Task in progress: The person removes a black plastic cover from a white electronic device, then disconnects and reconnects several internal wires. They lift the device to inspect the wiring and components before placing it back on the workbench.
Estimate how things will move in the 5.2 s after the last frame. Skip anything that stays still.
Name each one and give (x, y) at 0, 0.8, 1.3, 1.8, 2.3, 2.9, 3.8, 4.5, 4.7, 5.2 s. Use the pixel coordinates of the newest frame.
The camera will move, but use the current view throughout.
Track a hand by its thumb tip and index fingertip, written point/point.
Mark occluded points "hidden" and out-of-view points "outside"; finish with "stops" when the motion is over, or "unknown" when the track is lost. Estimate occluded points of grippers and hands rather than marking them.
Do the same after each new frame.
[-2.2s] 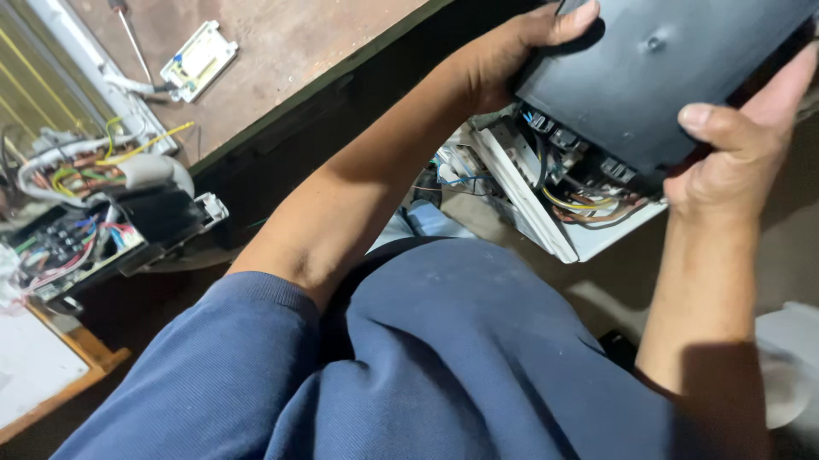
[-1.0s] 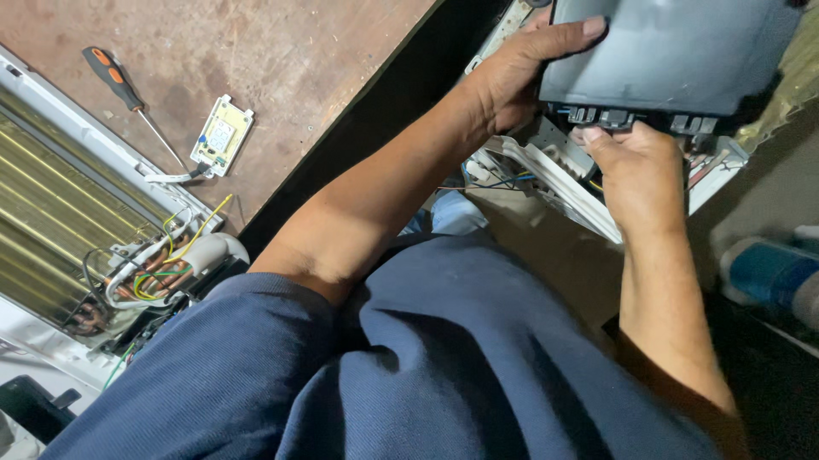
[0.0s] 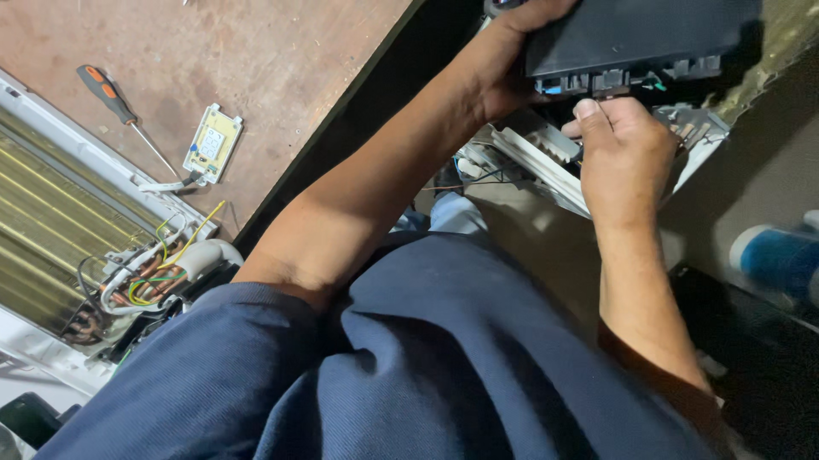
black plastic control box: (640, 28) (642, 52) (661, 39) (671, 21) (656, 29) (638, 42) (643, 45) (662, 41) (679, 40) (695, 41)
black-sleeved cable with blue wires: (563, 95) (582, 109) (591, 108) (594, 111) (590, 124) (587, 127) (582, 132) (574, 117) (588, 113) (613, 102)
left hand: outside/(591, 25) (578, 7)/(577, 32) outside/(594, 24) outside/(605, 18) (608, 2)/(592, 40) (581, 24)/(592, 40) (588, 28)/(578, 24) (615, 14)/(610, 24) (622, 9)/(622, 23) (653, 2)/(640, 16)
right hand: (587, 113)/(576, 127) (589, 133)/(591, 124) (589, 134)/(589, 130) (587, 137)/(585, 131) (586, 140)/(583, 132) (602, 126)/(584, 126) (619, 125)/(609, 124) (564, 133)/(570, 116) (576, 130)/(582, 108) (609, 111)/(597, 109)

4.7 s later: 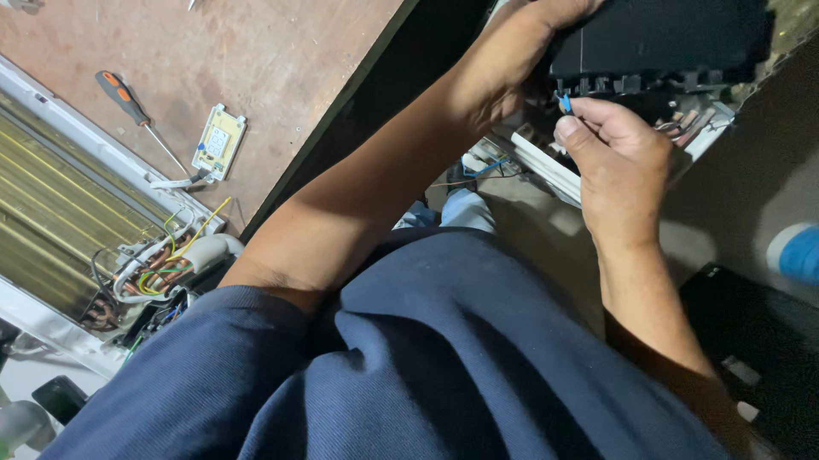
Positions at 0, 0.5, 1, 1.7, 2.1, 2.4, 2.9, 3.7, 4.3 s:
black plastic control box: (660, 33) (678, 33) (685, 31) (678, 34) (669, 37) (656, 33) (639, 33) (636, 54) (637, 16)
black-sleeved cable with blue wires: (568, 111) (594, 99) (590, 101) (585, 105) (563, 119) (565, 119) (550, 99) (552, 107) hidden
left hand: (599, 5)/(603, 18) outside/(622, 10) outside/(619, 1) (618, 2)/(613, 26) outside/(618, 7) outside/(611, 12) outside/(581, 30) (571, 25)/(590, 45) (569, 29)/(568, 63)
right hand: (563, 128)/(569, 106) (595, 108)/(586, 107) (585, 117)/(598, 100) (584, 119)/(597, 105) (565, 130)/(570, 120) (566, 137)/(578, 122) (564, 111)/(572, 120) (578, 125)/(576, 134) (618, 195)/(604, 161)

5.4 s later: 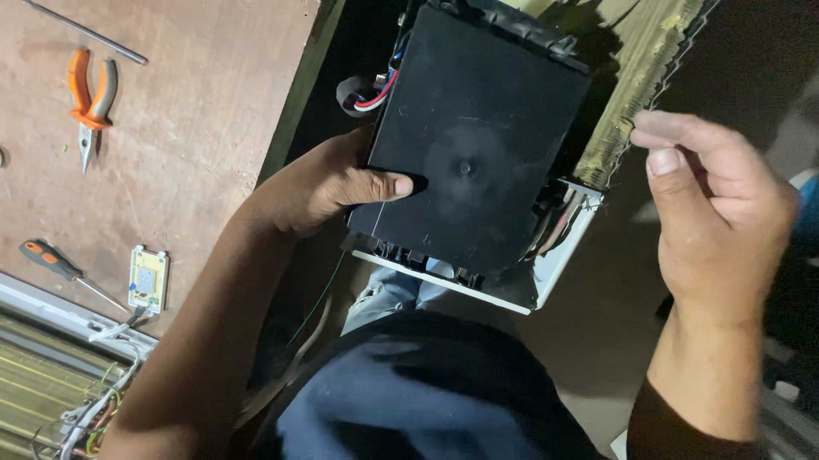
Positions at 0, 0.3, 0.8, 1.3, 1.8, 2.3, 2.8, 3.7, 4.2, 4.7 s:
black plastic control box: (471, 151) (473, 155) (467, 151) (477, 150) (474, 155) (477, 157) (472, 162) (460, 153) (451, 169) (451, 169)
left hand: (406, 191)/(429, 149) (416, 203)/(438, 153) (414, 205)/(424, 164) (392, 176)/(402, 153) (369, 172)/(405, 154) (371, 185)/(403, 165) (371, 187)/(403, 167) (338, 245)/(330, 206) (325, 329)/(320, 298) (369, 412)/(366, 373)
right hand: (655, 152)/(652, 125) (646, 118)/(648, 83) (547, 141)/(576, 64) (554, 135)/(594, 74) (582, 83)/(591, 74) (594, 91)/(594, 76) (577, 63)/(568, 33) (582, 108)/(567, 85) (515, 260)/(499, 246) (516, 373)/(498, 353)

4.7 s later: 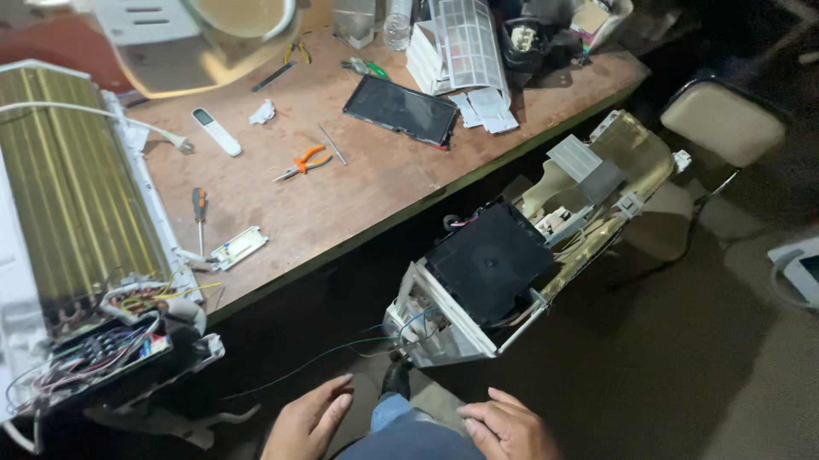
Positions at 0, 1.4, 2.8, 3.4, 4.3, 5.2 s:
left hand: (350, 403)/(354, 386) outside (527, 363)/(507, 396) (468, 339)/(457, 332) outside outside
right hand: (471, 426)/(458, 417) outside/(647, 451) (615, 364)/(602, 356) (567, 240)/(552, 237) (518, 280)/(503, 283) (494, 436)/(474, 431)

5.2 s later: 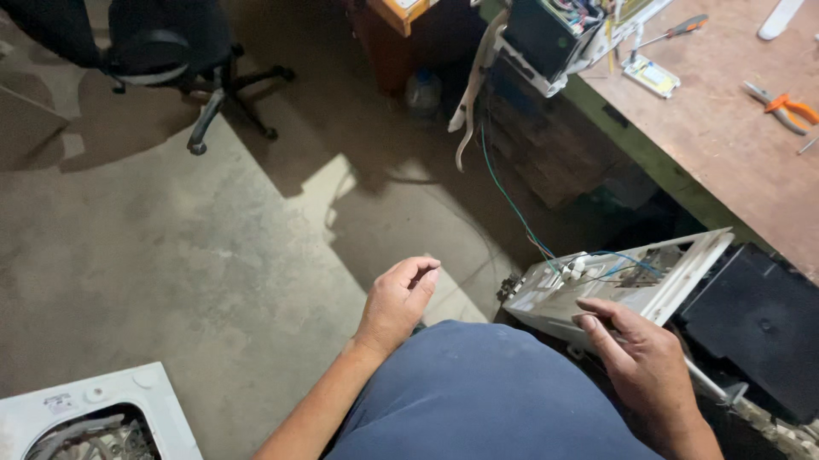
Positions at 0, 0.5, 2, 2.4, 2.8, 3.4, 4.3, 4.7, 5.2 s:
black plastic control box: (765, 330) (765, 330) (776, 348) (776, 361) (772, 354) (758, 340) (756, 336) (769, 343) (782, 355)
left hand: (434, 282)/(440, 273) (503, 289)/(507, 285) (589, 280)/(590, 282) (581, 269)/(582, 272) (582, 268)/(583, 272) (700, 295)/(671, 258) (715, 302)/(705, 286) (732, 316)/(695, 314) (690, 316)/(705, 302)
right hand: (589, 330)/(581, 313) (673, 346)/(662, 330) outside/(813, 355) outside/(816, 365) outside/(816, 359) outside/(808, 343) outside outside/(813, 353) outside

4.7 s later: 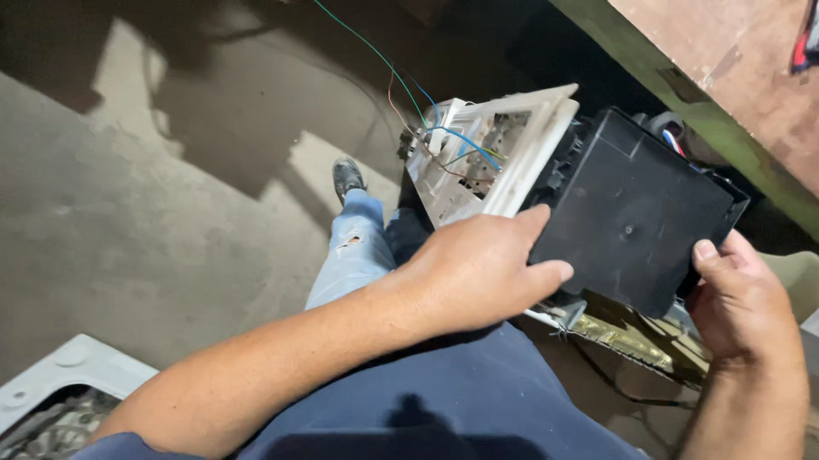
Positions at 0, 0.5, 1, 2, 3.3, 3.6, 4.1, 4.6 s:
black plastic control box: (637, 217) (650, 222) (647, 222) (635, 214) (666, 196) (673, 203) (678, 203) (682, 207)
left hand: (563, 277)/(529, 256) (516, 274)/(549, 224) (484, 246)/(498, 200) (482, 238)/(500, 196) (550, 255)/(576, 226) (491, 320)/(527, 286) (491, 307)/(509, 301) (500, 302)/(506, 304)
right hand: (700, 253)/(682, 221) (703, 250)/(688, 228) (700, 250)/(686, 229) (698, 248)/(681, 222) (735, 228)/(738, 208) (746, 242)/(733, 205) (745, 245)/(726, 211) (747, 254)/(720, 212)

